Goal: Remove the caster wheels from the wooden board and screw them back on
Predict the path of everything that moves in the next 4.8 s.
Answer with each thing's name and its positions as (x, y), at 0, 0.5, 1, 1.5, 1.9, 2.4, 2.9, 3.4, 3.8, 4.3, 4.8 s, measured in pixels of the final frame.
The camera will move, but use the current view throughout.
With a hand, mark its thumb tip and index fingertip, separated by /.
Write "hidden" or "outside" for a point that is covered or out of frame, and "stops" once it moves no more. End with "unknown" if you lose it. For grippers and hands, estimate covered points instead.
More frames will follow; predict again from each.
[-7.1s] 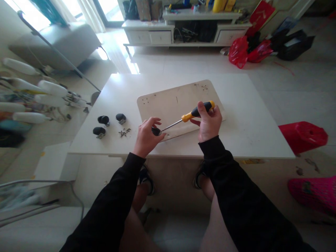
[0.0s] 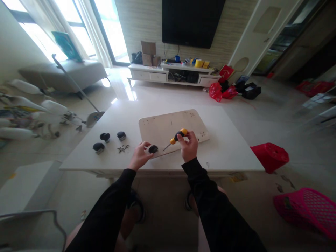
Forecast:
yellow and black screwdriver: (175, 139) (168, 135) (168, 135) (166, 135) (166, 135) (166, 135) (166, 135) (164, 136) (165, 138) (164, 138) (157, 139)
black caster wheel: (153, 149) (152, 150) (151, 150) (150, 151) (150, 150) (151, 150) (152, 150) (153, 149) (154, 149) (155, 148) (161, 149)
left hand: (153, 153)/(152, 147) (153, 154)/(153, 149) (153, 153)/(151, 150) (153, 154)/(150, 150) (154, 154)/(149, 150) (154, 154)/(150, 150) (154, 154)/(149, 151) (153, 154)/(150, 149) (151, 153)/(151, 147) (151, 153)/(152, 146) (160, 147)/(157, 140)
right hand: (177, 134)/(181, 132) (166, 133)/(170, 130) (165, 134)/(169, 130) (163, 135)/(167, 131) (162, 136)/(165, 131) (163, 136)/(165, 130) (163, 136)/(165, 130) (163, 139)/(159, 129) (159, 139)/(162, 134) (160, 137)/(160, 135) (157, 138)/(162, 140)

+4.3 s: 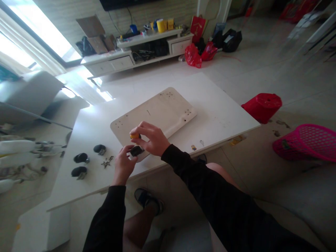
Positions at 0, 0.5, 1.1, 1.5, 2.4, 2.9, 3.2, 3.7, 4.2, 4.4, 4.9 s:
yellow and black screwdriver: (135, 139) (132, 141) (132, 138) (129, 140) (131, 140) (132, 140) (133, 138) (145, 125) (150, 124) stops
left hand: (137, 156)/(135, 148) (142, 147)/(136, 140) (140, 143)/(132, 137) (139, 144)/(130, 138) (138, 145)/(128, 137) (138, 148)/(129, 138) (122, 152)/(117, 141) (104, 168)/(103, 168) (111, 165)/(110, 164) (112, 165)/(112, 165) (111, 167)/(112, 167)

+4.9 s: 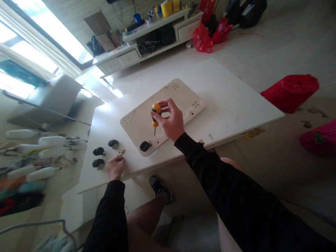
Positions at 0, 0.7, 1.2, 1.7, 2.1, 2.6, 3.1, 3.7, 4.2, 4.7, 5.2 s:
yellow and black screwdriver: (155, 118) (158, 114) (155, 118) (150, 120) (149, 122) (151, 122) (153, 117) (138, 126) (131, 130) (129, 133) (129, 135)
small dark screw: hidden (134, 143) (136, 142) (135, 143) (134, 143) (130, 144) (136, 132) (128, 141) (122, 146) stops
left hand: (123, 159)/(124, 160) (133, 144)/(131, 144) (136, 143)/(129, 138) (135, 144)/(128, 139) (134, 144)/(127, 139) (131, 143)/(124, 139) (144, 150)/(138, 141) (149, 155)/(144, 146) (152, 156)/(148, 147) (151, 158)/(148, 151) (155, 160)/(149, 147)
right hand: (149, 110)/(156, 107) (161, 98)/(169, 99) (161, 102)/(170, 104) (154, 105)/(164, 107) (153, 106)/(164, 108) (153, 107)/(164, 108) (155, 107)/(166, 104) (137, 124)/(145, 112) (135, 128)/(133, 115) (135, 131)/(129, 118) (133, 133)/(128, 120)

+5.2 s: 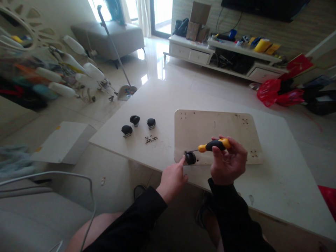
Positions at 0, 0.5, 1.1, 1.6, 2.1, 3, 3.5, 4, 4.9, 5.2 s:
yellow and black screwdriver: (207, 148) (207, 146) (206, 147) (200, 149) (196, 150) (194, 151) (192, 152) (193, 149) (219, 142) (227, 140)
small dark screw: (187, 153) (184, 152) (182, 153) (181, 153) (180, 154) (176, 157) (176, 157) (180, 156) hidden hidden
left hand: (184, 175)/(184, 156) (180, 175)/(184, 156) (180, 175)/(184, 156) (180, 175)/(184, 156) (181, 175)/(184, 156) (181, 173)/(184, 156) (181, 174)/(184, 156) (181, 174)/(184, 156) (149, 142)/(151, 140) (151, 142)/(152, 141)
right hand: (210, 148)/(228, 140) (213, 146)/(231, 138) (212, 146)/(229, 138) (201, 150)/(219, 145) (199, 150)/(209, 144) (207, 150)/(209, 149) (200, 151)/(206, 152) (194, 151)/(203, 144) unknown

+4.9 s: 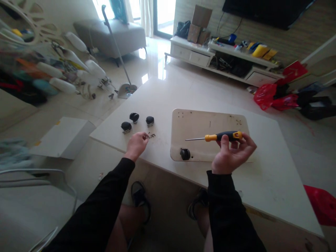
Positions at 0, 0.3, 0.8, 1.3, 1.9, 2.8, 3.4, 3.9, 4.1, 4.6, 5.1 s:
yellow and black screwdriver: (211, 139) (219, 138) (221, 138) (214, 139) (205, 141) (205, 141) (232, 149) (220, 152) (216, 153) (211, 153) (208, 154)
small dark screw: hidden hidden (153, 137) (173, 145) (174, 149) (174, 147) (211, 154) (204, 160) (202, 160) (197, 159) (196, 159)
left hand: (148, 139)/(149, 138) (149, 139)/(150, 139) (153, 138)/(153, 137) (172, 146)/(173, 142) (172, 149)/(175, 141) (172, 148)/(176, 142) (186, 158)/(190, 152) (179, 157)/(188, 151) (180, 156)/(188, 150) (178, 151)/(186, 147) (179, 150)/(186, 147)

